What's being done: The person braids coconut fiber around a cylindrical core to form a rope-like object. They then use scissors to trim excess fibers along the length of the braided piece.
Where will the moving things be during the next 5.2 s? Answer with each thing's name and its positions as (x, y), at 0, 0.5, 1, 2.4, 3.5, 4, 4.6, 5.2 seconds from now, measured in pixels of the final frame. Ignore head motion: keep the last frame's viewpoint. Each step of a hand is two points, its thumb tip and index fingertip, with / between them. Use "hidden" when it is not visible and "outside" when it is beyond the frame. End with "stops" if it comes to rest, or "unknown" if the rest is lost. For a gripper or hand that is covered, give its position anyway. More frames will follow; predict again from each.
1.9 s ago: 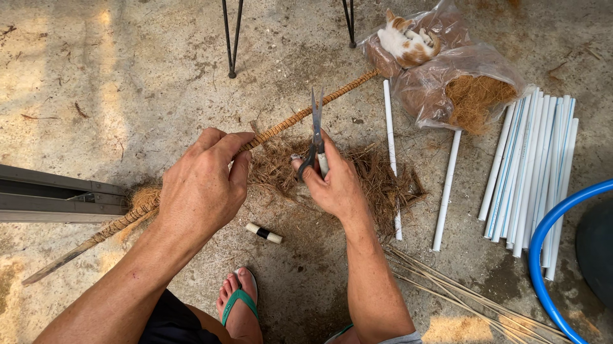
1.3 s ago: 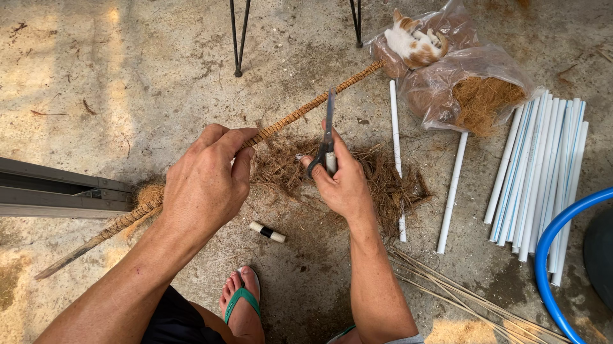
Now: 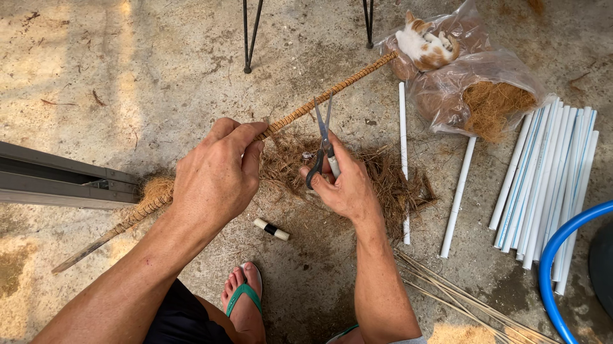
coconut fiber wrapped stick: (272, 129) (275, 133) (271, 126) (279, 127) (288, 139) (308, 160) (283, 122) (280, 124)
scissors with black and white handles: (326, 143) (321, 143) (315, 150) (311, 150) (386, 142) (407, 142) (346, 141) (341, 137)
left hand: (256, 149)/(262, 131) (261, 150)/(265, 132) (252, 143)/(261, 128) (252, 150)/(266, 132) (262, 155)/(272, 138) (288, 184)/(291, 159) (266, 143)/(273, 122) (259, 146)/(269, 122)
right hand: (304, 172)/(324, 131) (305, 170)/(321, 132) (303, 185)/(318, 142) (296, 182)/(315, 141) (368, 138)/(373, 119) (383, 137)/(391, 120) (321, 161)/(355, 113) (313, 165)/(347, 117)

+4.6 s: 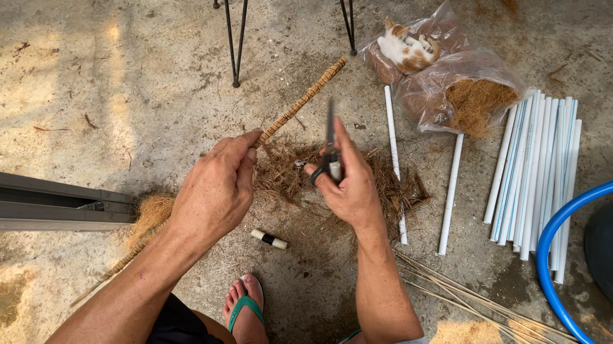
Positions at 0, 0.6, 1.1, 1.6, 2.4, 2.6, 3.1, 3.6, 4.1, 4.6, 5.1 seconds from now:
coconut fiber wrapped stick: (266, 135) (263, 137) (268, 147) (268, 146) (268, 149) (266, 151) (267, 151) (272, 146) (270, 147) (271, 145) (266, 143)
left hand: (250, 156)/(257, 135) (244, 159)/(253, 136) (251, 167)/(259, 144) (252, 164)/(259, 146) (250, 163)/(258, 149) (250, 164)/(257, 146) (266, 168)/(267, 145) (262, 168)/(262, 150) (260, 169)/(261, 148) (260, 165)/(262, 148) (258, 164)/(259, 142)
right hand: (308, 170)/(338, 121) (301, 174)/(330, 125) (308, 169)/(333, 125) (303, 169)/(327, 124) (307, 165)/(333, 126) (302, 167)/(328, 126) (298, 169)/(327, 128) stops

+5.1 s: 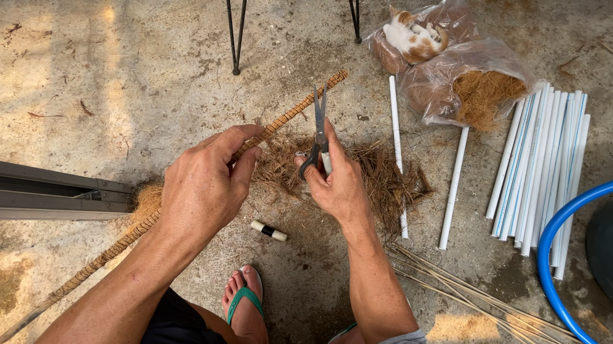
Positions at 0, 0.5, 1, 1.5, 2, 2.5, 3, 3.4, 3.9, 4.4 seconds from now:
coconut fiber wrapped stick: (266, 132) (268, 130) (266, 129) (268, 128) (267, 126) (275, 132) (277, 138) (277, 140) stops
scissors with black and white handles: (321, 140) (319, 140) (316, 140) (315, 143) (322, 139) (310, 147) stops
left hand: (258, 154)/(259, 130) (257, 154)/(259, 129) (256, 154)/(258, 128) (256, 152)/(259, 127) (257, 152)/(258, 128) (267, 159)/(266, 134) (271, 164)/(269, 137) (272, 164)/(270, 137) (274, 166)/(273, 139) (274, 167)/(273, 141)
right hand: (298, 162)/(325, 120) (299, 164)/(321, 126) (301, 163)/(320, 125) (292, 164)/(316, 124) (295, 160)/(329, 120) (283, 171)/(319, 123) (281, 173)/(313, 124) (282, 174)/(307, 126) stops

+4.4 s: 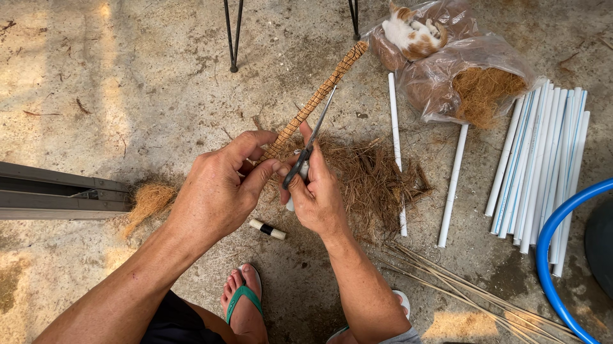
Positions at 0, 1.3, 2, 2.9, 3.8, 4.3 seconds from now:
coconut fiber wrapped stick: (278, 142) (265, 126) (259, 133) stops
scissors with black and white handles: (307, 148) (354, 129) (345, 135) (338, 140) (333, 134) (329, 139)
left hand: (273, 167)/(273, 140) (249, 148)/(254, 124) (243, 152)/(250, 132) (242, 155)/(250, 136) stops
right hand: (281, 171)/(304, 126) (326, 149)/(350, 111) (334, 167)/(355, 109) (334, 166)/(341, 119) (327, 158)/(336, 114) (320, 158)/(330, 113)

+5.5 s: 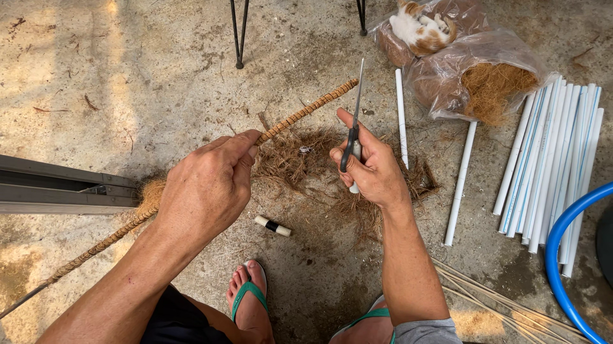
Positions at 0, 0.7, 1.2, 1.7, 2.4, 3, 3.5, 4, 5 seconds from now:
scissors with black and white handles: (354, 130) (356, 131) (355, 134) (361, 132) (355, 128) (352, 125) (350, 127) (339, 129) (337, 130)
right hand: (334, 156)/(342, 115) (336, 158)/(342, 118) (336, 161)/(347, 116) (341, 157)/(347, 117) (330, 156)/(353, 112) (333, 146)/(358, 103) (327, 147)/(351, 104) (317, 155)/(343, 107) (314, 156)/(343, 108)

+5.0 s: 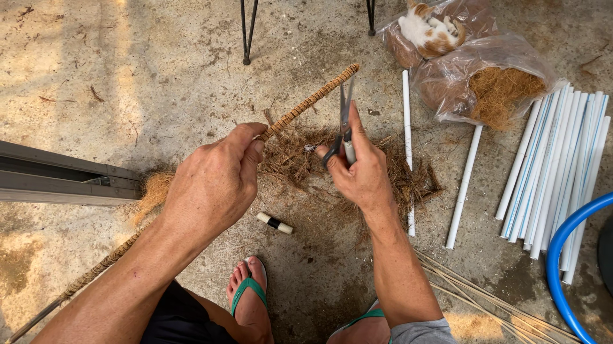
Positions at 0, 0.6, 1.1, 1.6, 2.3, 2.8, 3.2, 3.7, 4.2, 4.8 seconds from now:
coconut fiber wrapped stick: (272, 130) (279, 137) (274, 132) (274, 128) (273, 132) (270, 134) (253, 114) (259, 134) (248, 130) (254, 135)
scissors with black and white handles: (345, 129) (333, 135) (330, 132) (329, 137) (322, 139) (313, 149) (314, 150) (287, 138) (272, 150) (308, 145)
left hand: (254, 149)/(259, 132) (267, 152)/(268, 140) (263, 150)/(265, 133) (256, 150)/(263, 130) (258, 149)/(264, 130) (260, 146)/(262, 125) (244, 135)/(244, 114) (289, 151)/(269, 139) (266, 140)/(259, 142) (270, 147)/(267, 155)
right hand: (321, 153)/(352, 107) (318, 157)/(340, 110) (314, 160)/(343, 110) (319, 159)/(333, 113) (306, 170)/(326, 123) (306, 171)/(316, 123) (291, 175)/(301, 131) (275, 174)/(283, 134) (253, 180)/(260, 147) (285, 162)/(286, 132)

